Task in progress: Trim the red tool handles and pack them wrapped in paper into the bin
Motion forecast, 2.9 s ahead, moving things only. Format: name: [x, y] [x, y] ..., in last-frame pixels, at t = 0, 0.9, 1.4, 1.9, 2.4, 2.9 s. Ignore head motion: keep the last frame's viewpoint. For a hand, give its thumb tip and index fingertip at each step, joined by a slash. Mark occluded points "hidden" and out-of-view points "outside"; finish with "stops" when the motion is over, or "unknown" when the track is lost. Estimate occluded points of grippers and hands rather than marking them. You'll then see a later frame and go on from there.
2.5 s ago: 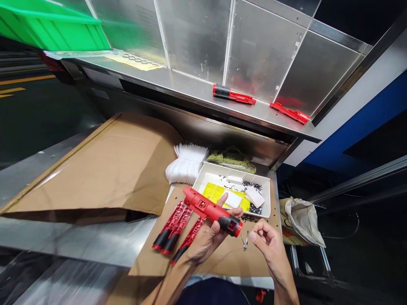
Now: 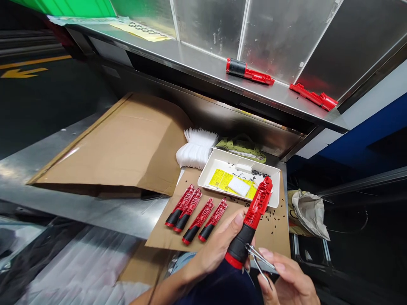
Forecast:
metal nail clipper: [259, 259] [262, 261] [261, 260] [261, 260] [261, 259] [268, 258]
left hand: [244, 214]/[261, 216] [248, 215]/[261, 212] [253, 217]/[265, 217] [253, 215]/[263, 216] [255, 217]/[262, 220] [251, 212]/[261, 219]

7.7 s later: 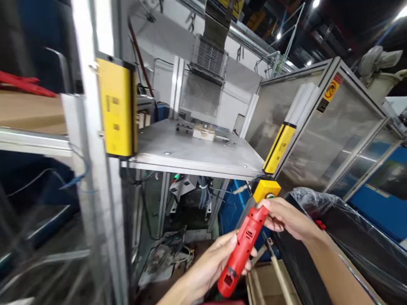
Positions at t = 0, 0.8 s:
plain red plastic handle shell: [244, 250] [149, 278]
left hand: [239, 237]/[252, 239] [142, 261]/[185, 238]
right hand: [261, 200]/[267, 223] [166, 211]/[179, 222]

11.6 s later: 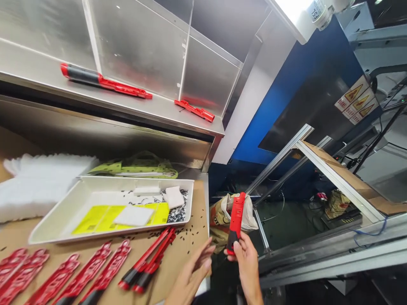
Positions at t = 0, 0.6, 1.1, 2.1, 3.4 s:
red tool handle with black grip: [236, 225] [271, 283] [269, 301] outside outside
left hand: [208, 260]/[212, 239] outside/[266, 261] outside/[259, 279] outside outside/[263, 293]
right hand: [235, 241]/[233, 232] outside/[267, 293] outside outside outside

